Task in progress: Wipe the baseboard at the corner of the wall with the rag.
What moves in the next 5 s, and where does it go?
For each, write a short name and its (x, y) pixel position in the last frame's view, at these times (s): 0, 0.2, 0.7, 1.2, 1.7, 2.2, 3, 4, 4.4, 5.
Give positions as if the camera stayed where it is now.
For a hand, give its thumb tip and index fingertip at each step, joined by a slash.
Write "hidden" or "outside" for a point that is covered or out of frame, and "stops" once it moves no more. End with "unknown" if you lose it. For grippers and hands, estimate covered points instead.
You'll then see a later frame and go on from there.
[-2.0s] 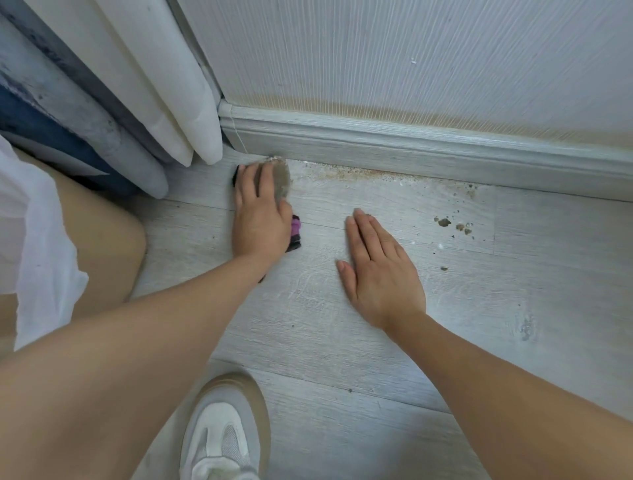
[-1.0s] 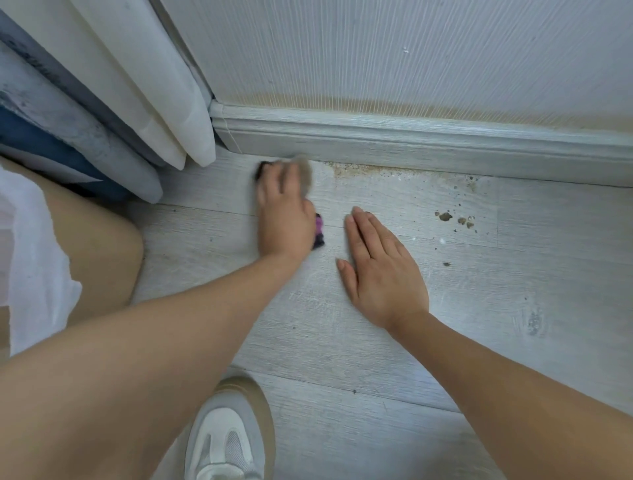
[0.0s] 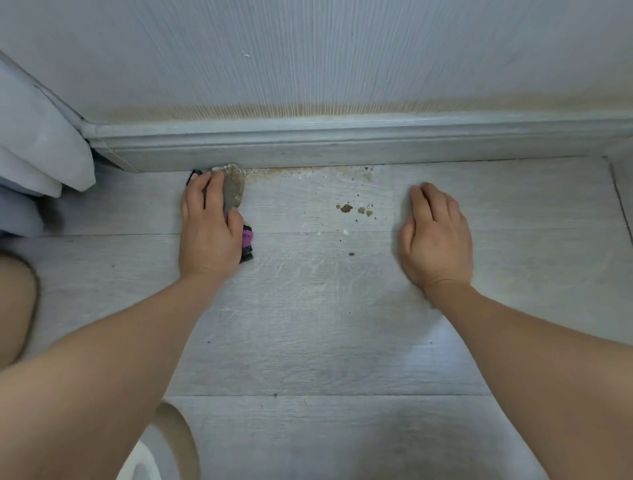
purple and gray rag: (228, 208) (207, 201) (244, 198) (245, 200) (207, 196) (233, 201) (260, 198) (252, 215) (321, 219) (310, 228)
left hand: (226, 203)/(215, 170) (203, 196)/(185, 166) (248, 189)/(235, 162) (245, 190)/(235, 165) (209, 190)/(193, 172) (236, 190)/(228, 163) (264, 190)/(252, 163) (252, 210)/(243, 178) (318, 211)/(312, 178) (323, 226)/(298, 180)

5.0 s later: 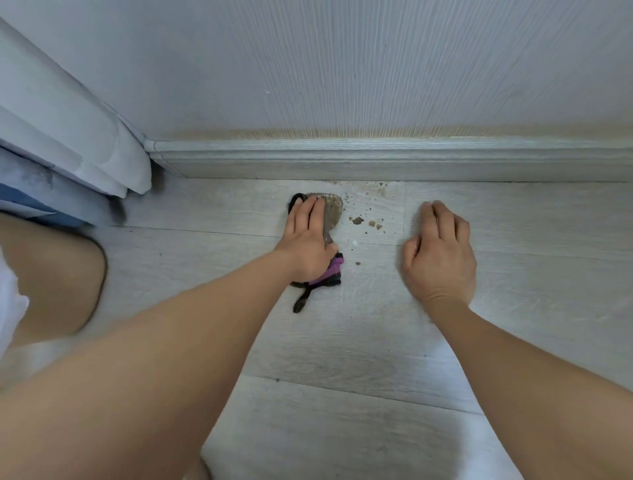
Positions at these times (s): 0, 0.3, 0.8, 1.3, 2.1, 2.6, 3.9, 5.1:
purple and gray rag: (322, 238) (323, 240) (326, 234) (314, 238) (428, 234) (404, 234) (365, 225) (432, 226)
left hand: (334, 238)/(315, 194) (336, 235)/(318, 194) (335, 232)/(320, 189) (287, 223)/(299, 200) (299, 210)/(303, 178) (279, 217)/(275, 190) stops
right hand: (417, 234)/(429, 206) (420, 234)/(430, 207) (417, 227)/(428, 201) (316, 222)/(347, 206) (430, 204)/(453, 168) (384, 192)/(374, 189) (367, 190)/(353, 181) (433, 203)/(414, 173)

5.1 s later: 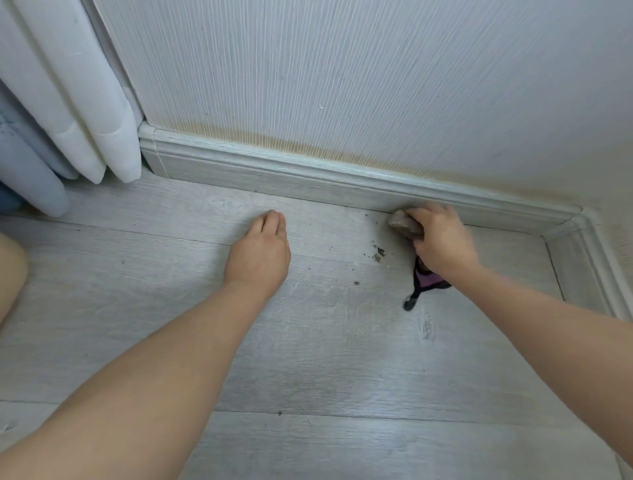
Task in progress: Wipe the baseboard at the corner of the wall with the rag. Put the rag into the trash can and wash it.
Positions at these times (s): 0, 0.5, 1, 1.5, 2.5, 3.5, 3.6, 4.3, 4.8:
purple and gray rag: (421, 252) (374, 246) (339, 241) (350, 266) (321, 254) (276, 219) (247, 172) hidden hidden
left hand: (284, 234)/(280, 202) (284, 235)/(280, 204) (282, 237)/(277, 208) (281, 235)/(279, 207) (297, 269)/(297, 229) (255, 232)/(259, 221) (216, 183)/(220, 169) unknown
right hand: (424, 233)/(407, 207) (376, 221)/(351, 201) (344, 221)/(319, 207) (340, 239)/(349, 213) (352, 274)/(340, 237) (305, 251)/(282, 233) (280, 208)/(257, 187) unknown

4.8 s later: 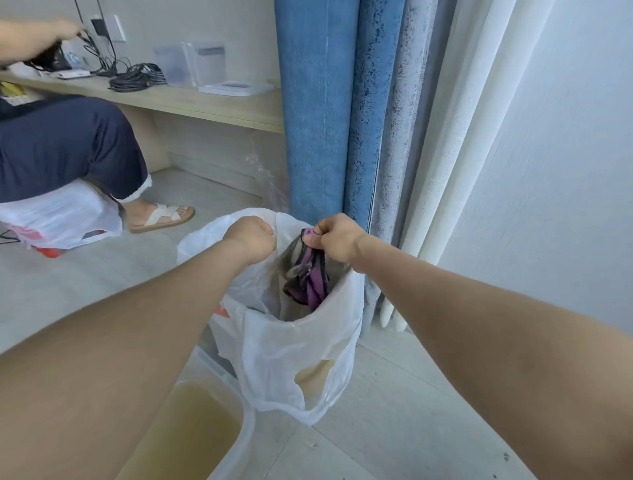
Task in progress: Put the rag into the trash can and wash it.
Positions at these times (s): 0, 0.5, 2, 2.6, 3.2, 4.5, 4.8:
purple and gray rag: (306, 272) (345, 230) outside (580, 471) outside (479, 434) (460, 453)
left hand: (270, 239)/(271, 231) (366, 224)/(345, 217) (567, 446)/(554, 447) (511, 428)/(514, 434) (455, 428)/(464, 417) (397, 409)/(405, 398) (366, 442)/(371, 427)
right hand: (303, 234)/(316, 239) (374, 180)/(359, 187) (586, 457)/outside (569, 451)/(561, 414) outside/(540, 450) (450, 420)/(450, 384) (441, 448)/(416, 423)

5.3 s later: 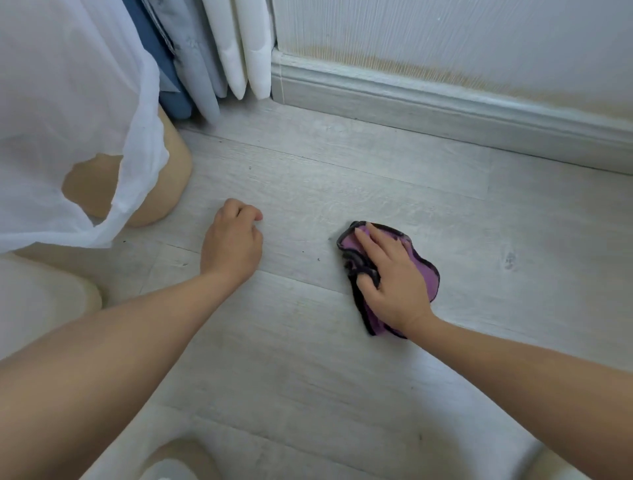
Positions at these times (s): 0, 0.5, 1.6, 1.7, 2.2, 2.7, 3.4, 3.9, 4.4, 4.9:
purple and gray rag: (388, 277) (295, 211) (361, 247) (377, 235) (350, 251) (368, 256) (348, 158) outside hidden hidden
left hand: (249, 227)/(256, 217) (216, 213)/(216, 210) (276, 228)/(274, 223) (276, 228)/(273, 222) (258, 226)/(257, 219) (274, 237)/(281, 221) (311, 140)/(309, 145) unknown
right hand: (363, 270)/(357, 229) (264, 202)/(280, 165) (341, 223)/(343, 204) (360, 207)/(369, 197) (323, 228)/(321, 197) (353, 243)/(333, 228) (348, 122)/(341, 113) outside unknown

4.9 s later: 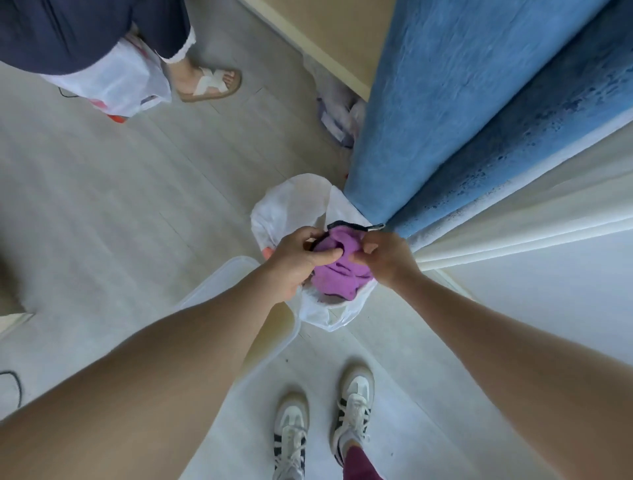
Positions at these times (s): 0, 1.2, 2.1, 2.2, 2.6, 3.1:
purple and gray rag: (340, 261) (332, 253) (337, 244) (340, 247) (246, 282) (173, 345)
left hand: (340, 251)/(331, 241) (320, 246)/(325, 238) (297, 238)/(288, 222) (297, 245)/(290, 227) (227, 270)/(232, 268) (154, 304)/(165, 298)
right hand: (349, 252)/(360, 257) (348, 247)/(343, 234) (351, 234)/(358, 231) (354, 233)/(363, 230) (267, 276)/(271, 271) (214, 344)/(216, 331)

